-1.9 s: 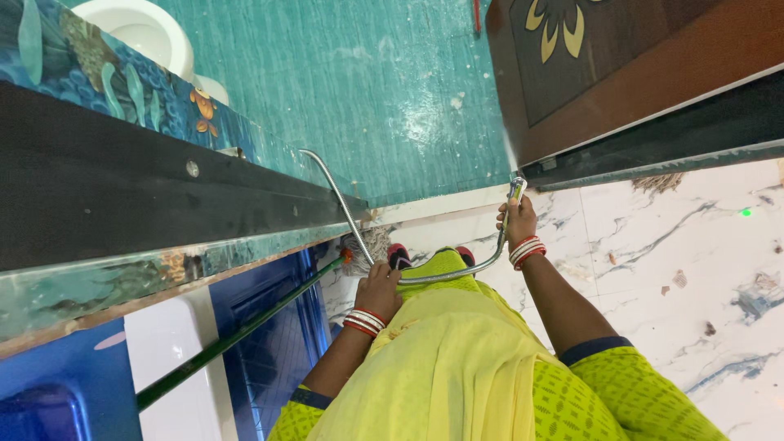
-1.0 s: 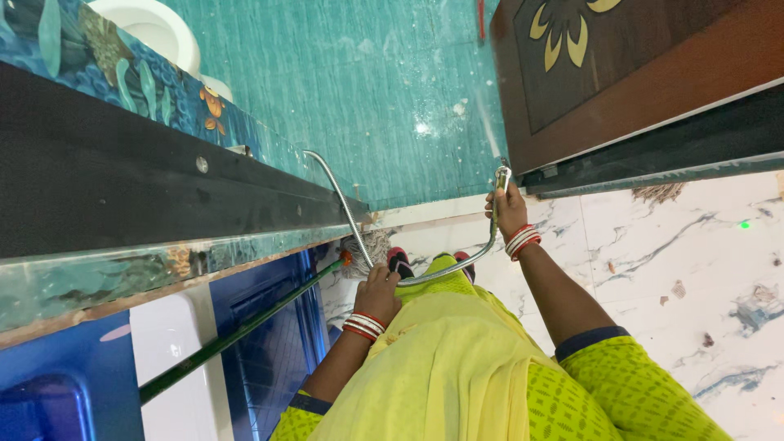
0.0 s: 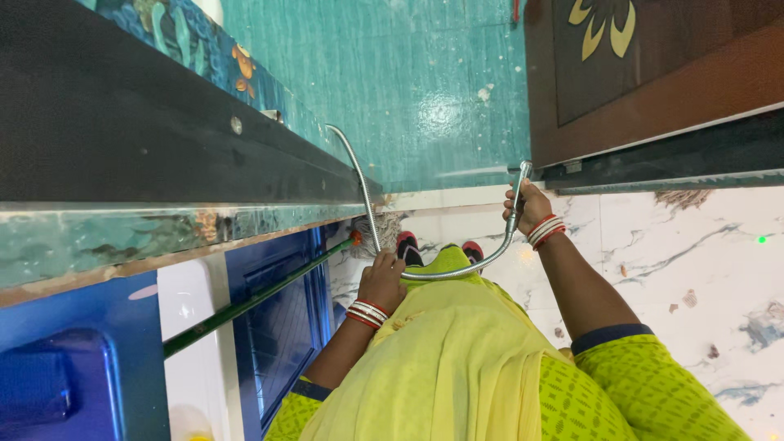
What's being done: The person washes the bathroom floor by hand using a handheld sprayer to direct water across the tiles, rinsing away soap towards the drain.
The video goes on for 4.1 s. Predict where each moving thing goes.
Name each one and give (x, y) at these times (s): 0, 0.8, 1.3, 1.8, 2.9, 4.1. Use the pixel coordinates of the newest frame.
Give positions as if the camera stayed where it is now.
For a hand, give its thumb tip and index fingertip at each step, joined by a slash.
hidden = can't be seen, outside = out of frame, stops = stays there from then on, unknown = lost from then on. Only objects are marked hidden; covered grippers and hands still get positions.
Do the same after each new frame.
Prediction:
chrome handheld sprayer with hose: (522, 179) (510, 167) (491, 183) (478, 185) (574, 162) outside
left hand: (403, 288)/(402, 267) (396, 296)/(396, 283) (392, 299)/(390, 288) (391, 292)/(389, 289) (425, 259)/(419, 248) (373, 156)/(367, 146)
right hand: (526, 178)/(514, 183) (506, 173)/(497, 170) (490, 191)/(480, 186) (481, 196)/(470, 192) (568, 173)/(560, 166) outside

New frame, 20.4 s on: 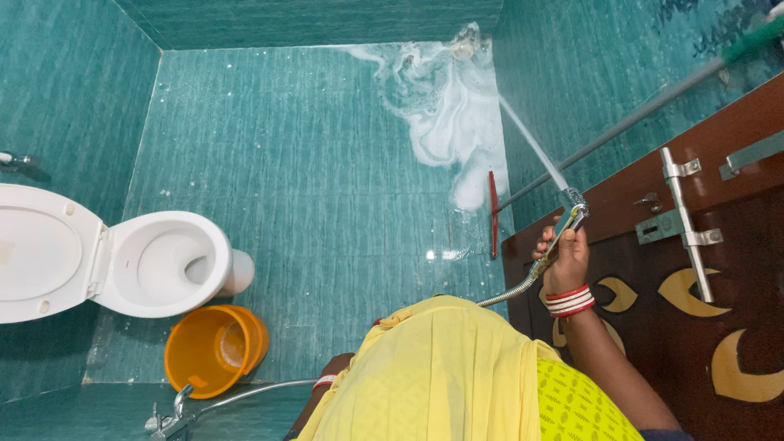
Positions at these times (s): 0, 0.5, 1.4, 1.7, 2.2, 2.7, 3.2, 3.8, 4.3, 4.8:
chrome handheld sprayer with hose: (572, 217) (575, 217) (570, 218) (571, 218) (573, 218) (573, 221) (564, 227) (559, 236) (555, 235) (555, 229)
right hand: (571, 230)/(557, 222) (572, 229)/(560, 220) (568, 229)/(555, 221) (567, 230)/(554, 223) (568, 230)/(556, 224) (569, 233)/(557, 226) (565, 237)/(554, 230) (558, 249)/(548, 245) (552, 247)/(539, 242) (549, 240)/(538, 234)

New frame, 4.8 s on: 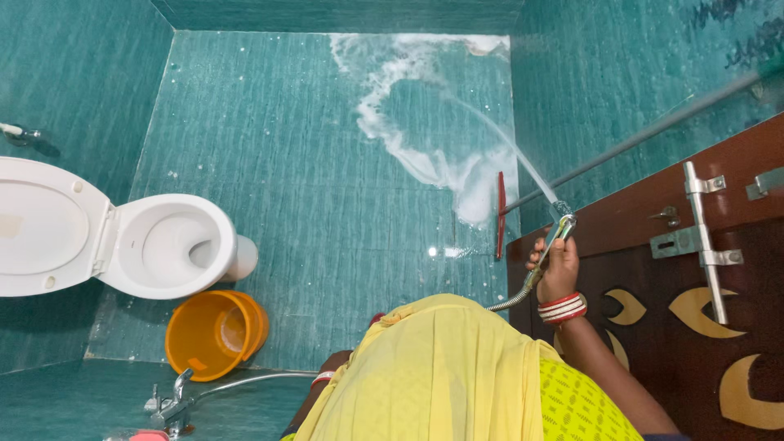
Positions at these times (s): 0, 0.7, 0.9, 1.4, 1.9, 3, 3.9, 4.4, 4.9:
chrome handheld sprayer with hose: (561, 228) (573, 217) (567, 217) (575, 215) (574, 213) (572, 208) (578, 209) (525, 221) (476, 218)
left hand: (363, 359)/(358, 359) (364, 358)/(359, 361) (365, 358)/(360, 359) (362, 355)/(356, 351) (363, 354)/(357, 352) (364, 356)/(357, 354) (364, 357)/(359, 357) (361, 366)/(355, 366) (358, 379)/(355, 379)
right hand: (555, 239)/(543, 232) (567, 228)/(555, 219) (566, 229)/(554, 220) (568, 225)/(556, 217) (570, 224)/(558, 216) (570, 220)/(558, 212) (571, 219)/(560, 212) (531, 230)/(516, 230) (486, 231)/(467, 228)

